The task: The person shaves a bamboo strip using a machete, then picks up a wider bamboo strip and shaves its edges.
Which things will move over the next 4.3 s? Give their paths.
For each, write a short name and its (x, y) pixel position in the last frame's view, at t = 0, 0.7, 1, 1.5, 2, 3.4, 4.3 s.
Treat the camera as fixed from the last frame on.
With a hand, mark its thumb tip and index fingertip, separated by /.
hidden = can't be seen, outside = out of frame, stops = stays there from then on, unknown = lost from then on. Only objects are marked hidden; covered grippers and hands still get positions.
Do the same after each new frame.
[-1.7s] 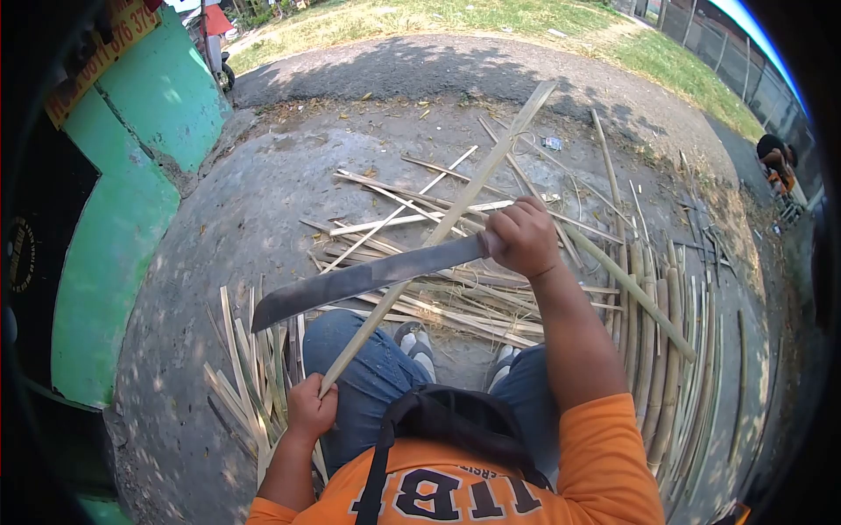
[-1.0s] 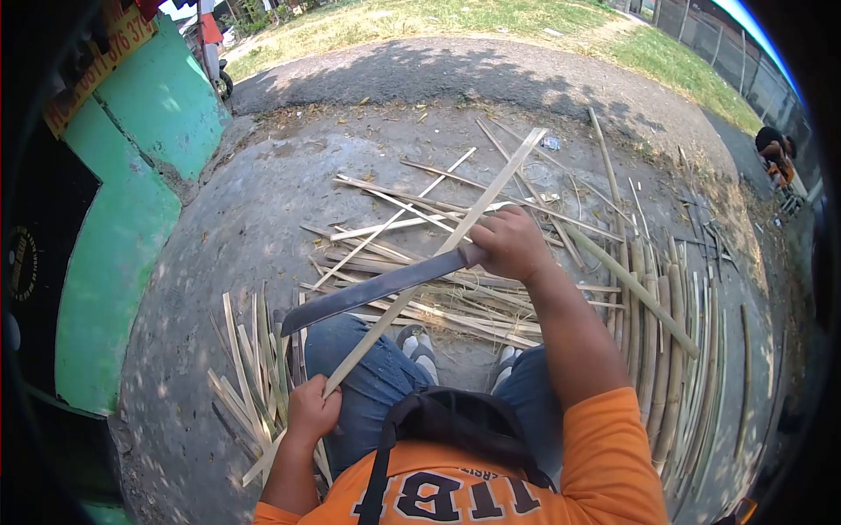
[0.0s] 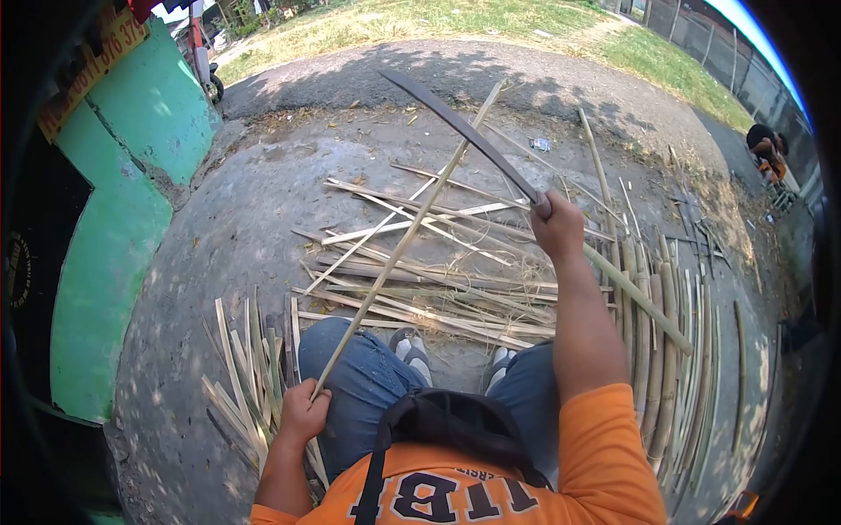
machete: (476, 138) (452, 158) (517, 129) (539, 124) (457, 154) (422, 184) (519, 130)
long flat bamboo strip: (410, 234) (426, 246) (432, 255) (437, 268) (430, 248) (408, 239) (431, 259)
right hand: (534, 206)/(542, 207) (531, 204)/(539, 203) (550, 205)/(556, 205) (561, 205)/(566, 203) (535, 203)/(543, 202) (510, 217)/(519, 215) (553, 205)/(557, 204)

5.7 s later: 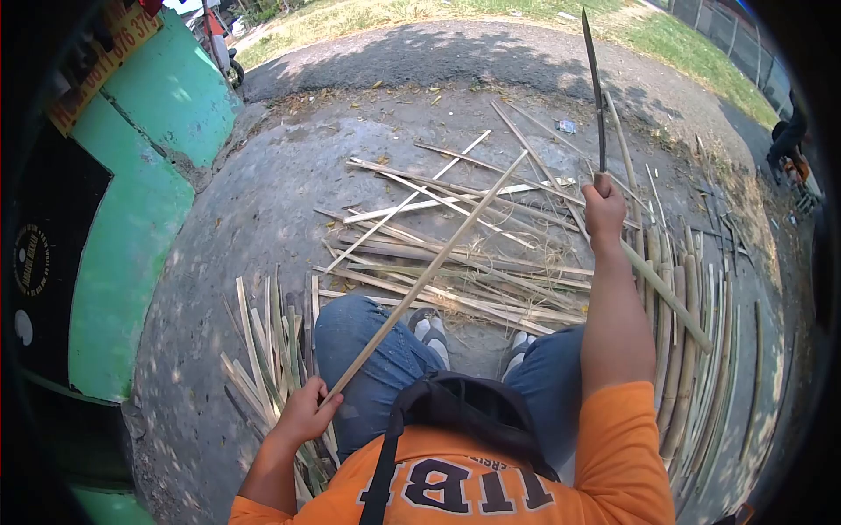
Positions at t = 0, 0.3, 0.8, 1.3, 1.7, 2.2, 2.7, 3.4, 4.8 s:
machete: (598, 105) (583, 95) (450, 94) (341, 315) (347, 247) (339, 319) (360, 230) (340, 261) (330, 297)
long flat bamboo strip: (428, 273) (430, 253) (411, 215) (416, 223) (403, 218) (390, 210) (388, 214) (386, 220) (380, 223)
left hand: (338, 397)/(324, 401) (343, 395)/(338, 398) (349, 373)/(351, 389) (370, 368)/(359, 369) (372, 371)/(355, 371) (366, 369)/(352, 368) (365, 371)/(351, 370) (362, 375)/(352, 369) (367, 381)/(349, 371)
right hand: (587, 185)/(590, 190) (581, 180)/(588, 184) (533, 192)/(547, 193) (436, 294)/(441, 285) (445, 262)/(452, 253) (429, 287)/(441, 284) (461, 243)/(468, 242) (439, 264)/(445, 262) (423, 291)/(428, 285)

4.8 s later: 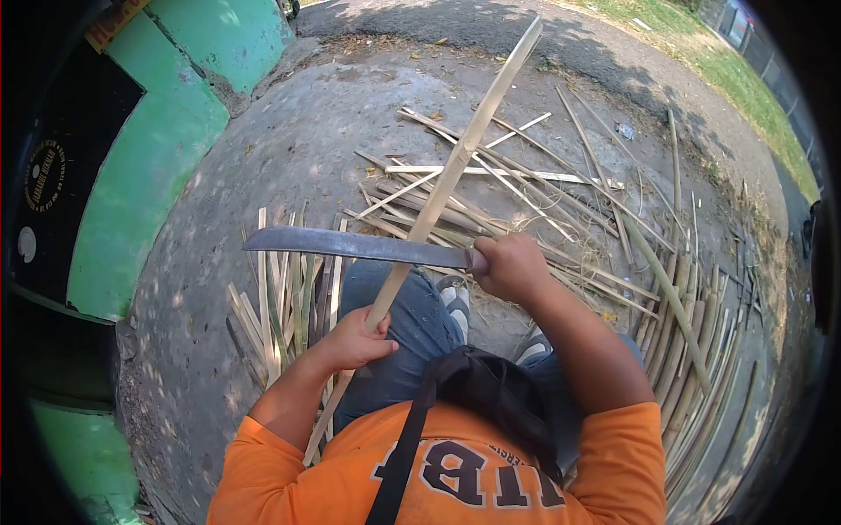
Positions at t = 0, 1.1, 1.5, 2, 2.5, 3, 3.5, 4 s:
machete: (374, 248) (378, 264) (382, 263) (380, 251) (386, 239) (385, 230) (368, 283) (386, 231)
long flat bamboo strip: (448, 180) (453, 195) (452, 202) (446, 199) (449, 201) (454, 194) stops
right hand: (479, 263)/(485, 257) (477, 252)/(489, 250) (484, 250)/(492, 248) (480, 248)/(489, 246) (485, 240)/(497, 242) (486, 245)/(496, 242) (468, 276)/(475, 268) (482, 258)/(489, 250)

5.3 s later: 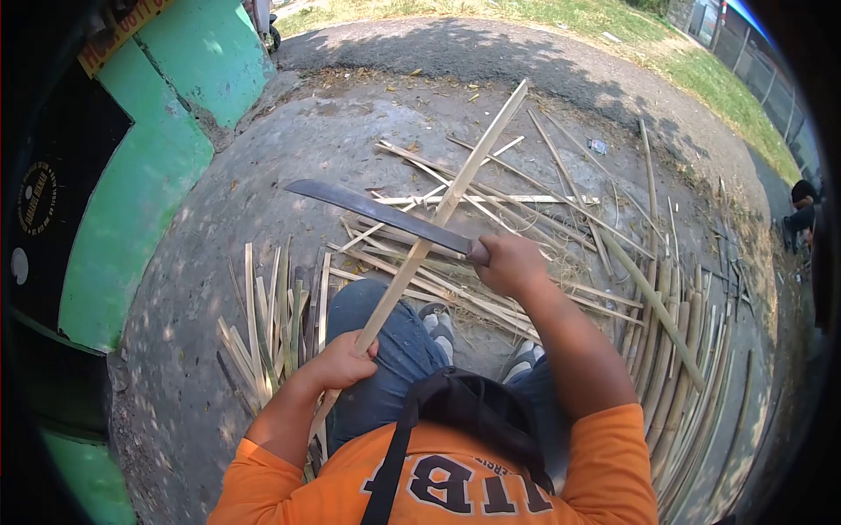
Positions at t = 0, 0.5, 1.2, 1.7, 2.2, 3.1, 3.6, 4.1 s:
machete: (394, 218) (421, 202) (465, 158) (387, 271) (394, 223) (423, 207) (442, 192) (507, 138)
long flat bamboo strip: (438, 220) (436, 226) (450, 227) (450, 225) (437, 217) (453, 225) (461, 219) (472, 217)
right hand: (480, 258)/(485, 254) (505, 242)/(506, 238) (519, 228)/(526, 228) (485, 268)/(489, 262) (489, 251)/(495, 249) (515, 234)/(523, 233) (532, 229)/(538, 227) (565, 213)/(567, 210)

